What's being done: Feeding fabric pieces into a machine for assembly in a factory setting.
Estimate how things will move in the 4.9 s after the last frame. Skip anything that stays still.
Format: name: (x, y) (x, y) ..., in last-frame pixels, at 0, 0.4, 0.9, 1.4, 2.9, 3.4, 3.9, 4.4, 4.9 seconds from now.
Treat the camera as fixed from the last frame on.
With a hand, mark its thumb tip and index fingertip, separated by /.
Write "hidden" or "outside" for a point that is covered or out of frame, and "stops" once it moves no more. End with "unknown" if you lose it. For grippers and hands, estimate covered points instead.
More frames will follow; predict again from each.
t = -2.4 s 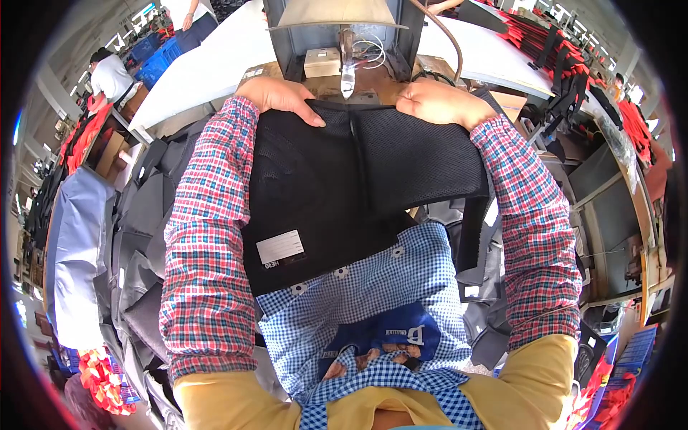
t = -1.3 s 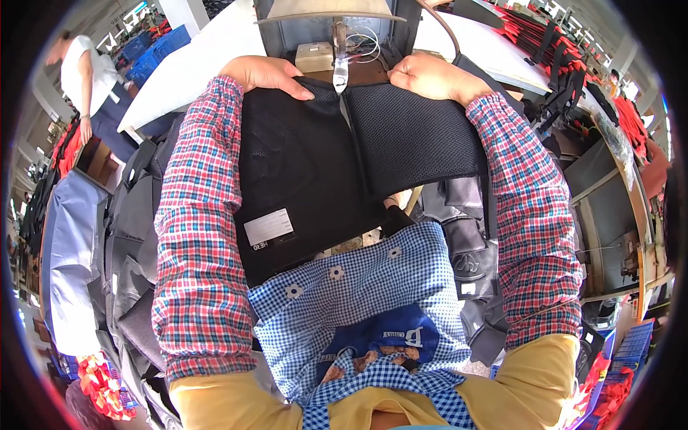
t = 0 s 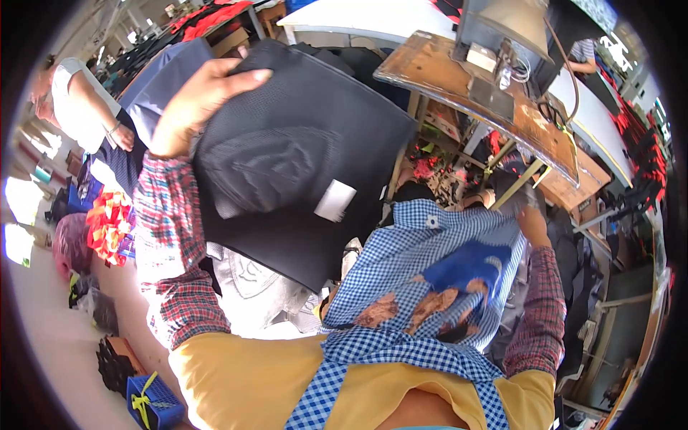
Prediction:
black mesh fabric panel with white label: (296, 161) (427, 250) (546, 301) (495, 276) (532, 165) (532, 154) (535, 152) (552, 173) (596, 260)
black mesh fabric panel with white label: hidden (312, 151) (409, 187) (415, 245) (436, 136) (441, 148) (452, 145) (434, 134) (284, 157)
left hand: (268, 77)/(270, 82) (473, 177)/(464, 176) (483, 244)/(462, 237) (461, 243)/(469, 228) (469, 87)/(470, 87) (465, 79)/(472, 80) (483, 78)/(480, 75) (435, 50)/(440, 51) (270, 47)/(284, 51)
right hand: (519, 210)/(520, 210) (505, 218)/(504, 201) (641, 265)/(651, 242) (507, 260)/(520, 253) (522, 112)/(529, 122) (522, 102)/(524, 114) (524, 99)/(527, 111) (552, 109)/(553, 121) (611, 271)/(611, 274)

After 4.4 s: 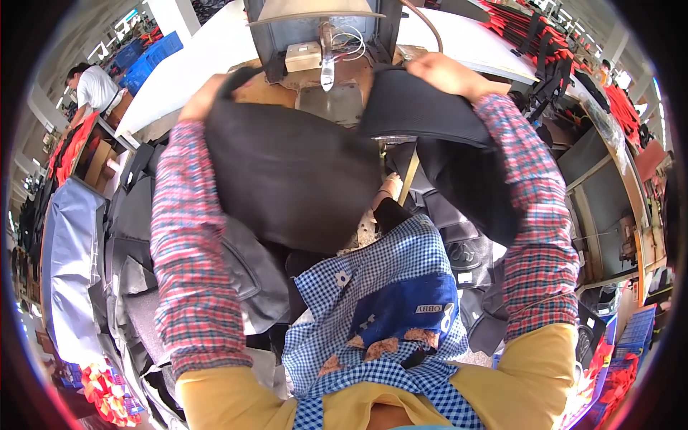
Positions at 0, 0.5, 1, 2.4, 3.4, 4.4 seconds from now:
black mesh fabric panel with white label: (443, 140) (540, 181) hidden hidden hidden hidden
black mesh fabric panel with white label: (292, 174) (184, 283) (278, 305) (216, 382) (281, 339) (308, 209)
left hand: (242, 89)/(249, 84) (93, 213)/(106, 207) (286, 221)/(288, 229) (133, 313)/(148, 314) (335, 207)/(336, 219) (310, 103)/(314, 103)
right hand: (409, 67)/(418, 78) (561, 184)/(563, 185) (419, 213)/(421, 208) (356, 255)/(356, 252) (346, 178)/(338, 174) (337, 94)/(336, 101)

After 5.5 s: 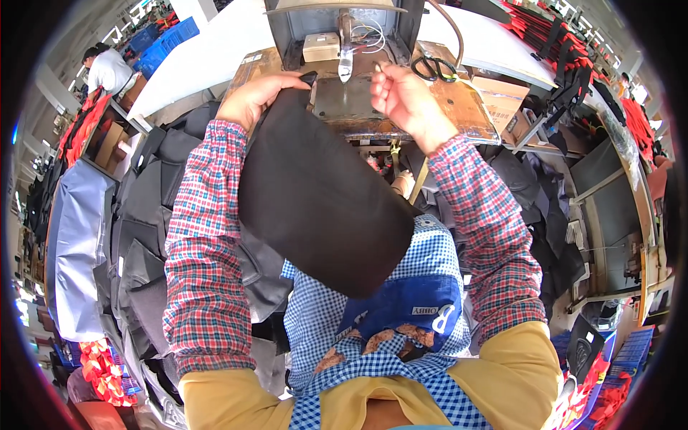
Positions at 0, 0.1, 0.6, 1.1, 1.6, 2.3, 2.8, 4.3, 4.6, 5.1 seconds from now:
black mesh fabric panel with white label: (320, 204) (311, 206) (307, 264) (339, 366) (428, 306) (533, 260) (479, 342) (480, 188) (469, 170) (452, 150)
black mesh fabric panel with white label: hidden hidden hidden (174, 289) (174, 289) (250, 422) (292, 375) (274, 201) (258, 184) (267, 176)
left hand: (307, 87)/(308, 81) (304, 94)/(306, 86) (343, 162)/(355, 143) (333, 293)/(336, 248) (332, 290)/(349, 254) (372, 400)/(371, 396) (428, 330)/(420, 329) (286, 174)/(281, 172) (276, 123)/(274, 131) (281, 98)/(277, 104)
right hand: (382, 66)/(381, 74) (383, 81)/(383, 90) (346, 229)/(350, 182) (396, 329)/(397, 238) (495, 244)/(487, 191) (591, 211)/(585, 177) (465, 306)/(455, 282) (416, 136)/(432, 136) (402, 111)/(414, 114) (391, 87)/(400, 89)

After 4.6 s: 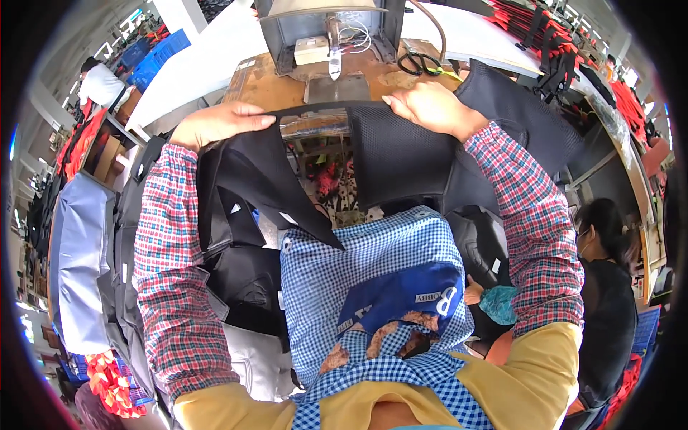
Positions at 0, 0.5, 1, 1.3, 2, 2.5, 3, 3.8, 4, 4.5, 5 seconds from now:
black mesh fabric panel with white label: (457, 156) (439, 138) (437, 128) (440, 130) (438, 128) (490, 145) (483, 235) (401, 282) stops
black mesh fabric panel with white label: (258, 183) (266, 176) (262, 164) (262, 164) (253, 164) (239, 273) (320, 346) (283, 348) (279, 349) (277, 353) (280, 347)
left hand: (273, 122)/(271, 130) (276, 100)/(273, 106) (269, 88)/(269, 97) (269, 83)/(268, 92) (262, 86)/(261, 96) (272, 195)/(264, 203) (395, 265)/(397, 245) (333, 282)/(317, 310) (330, 283)/(315, 312) (331, 283)/(317, 312) (333, 280)/(333, 300)
right hand: (390, 105)/(402, 108) (378, 83)/(387, 85) (374, 76)/(384, 81) (373, 73)/(383, 79) (377, 69)/(386, 74) (514, 60)/(514, 65) (451, 107)/(459, 116) (413, 253)/(427, 229) (416, 249)/(429, 226) (428, 216)/(446, 203) (446, 211)/(453, 216)

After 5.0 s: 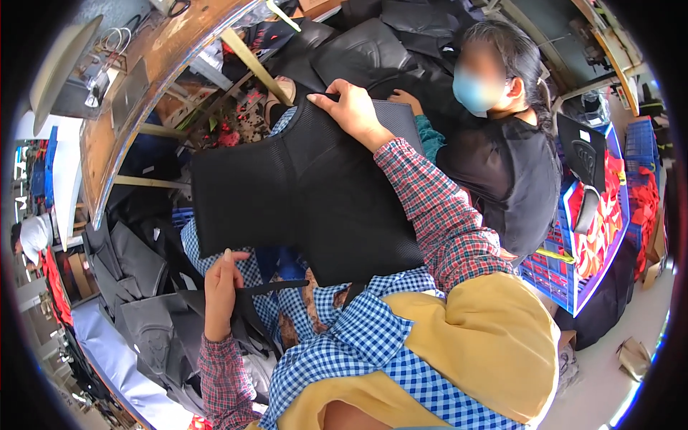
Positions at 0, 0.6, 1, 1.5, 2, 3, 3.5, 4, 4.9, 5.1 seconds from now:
black mesh fabric panel with white label: (312, 199) (356, 84) (389, 115) stops
black mesh fabric panel with white label: (249, 328) (242, 315) (236, 320) (218, 312) (254, 293) (267, 293) (264, 300) (271, 295) (266, 292) (261, 290)
left hand: (227, 251)/(247, 266) (221, 246)/(240, 254) (196, 231)/(212, 235) (172, 275)/(165, 245) (233, 262)/(232, 247) (244, 257)/(242, 244) (246, 261)/(243, 248) (249, 260)/(247, 247) (244, 259)/(246, 242) (240, 251)/(238, 237)
right hand: (311, 100)/(330, 98) (395, 55)/(418, 54) (222, 303)/(233, 280) (185, 274)/(200, 260) (309, 203)/(302, 171) (562, 172)/(564, 168) (570, 153)/(572, 149) (566, 179)/(568, 175) (639, 229)/(590, 239) unknown

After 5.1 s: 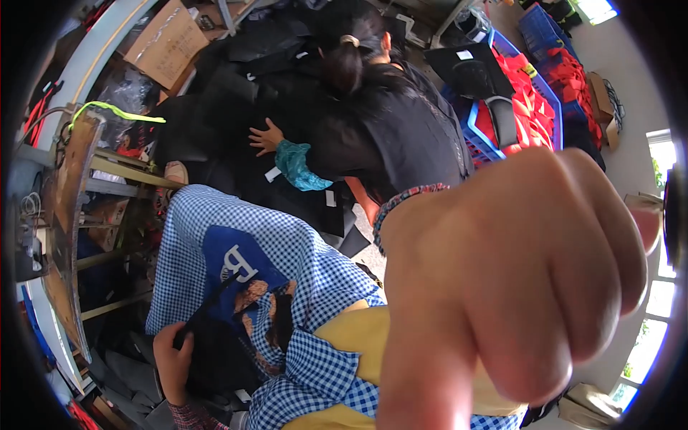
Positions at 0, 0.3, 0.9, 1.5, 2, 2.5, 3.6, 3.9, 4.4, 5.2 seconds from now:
black mesh fabric panel with white label: (220, 360) (206, 358) (149, 349) (104, 320) (100, 298) (98, 297) (108, 376) (104, 403) (161, 306) (160, 301)
black mesh fabric panel with white label: hidden hidden hidden hidden hidden hidden (176, 399) (176, 399) (159, 373) (230, 406)
left hand: (188, 337)/(181, 327) (168, 335)/(162, 330) (96, 331)/(101, 339) (59, 291)/(65, 318) (54, 279)/(62, 288) (50, 279)/(58, 281) (67, 363)/(78, 364) (135, 427)/(94, 400) (195, 382)/(190, 377) (253, 386)/(234, 362)

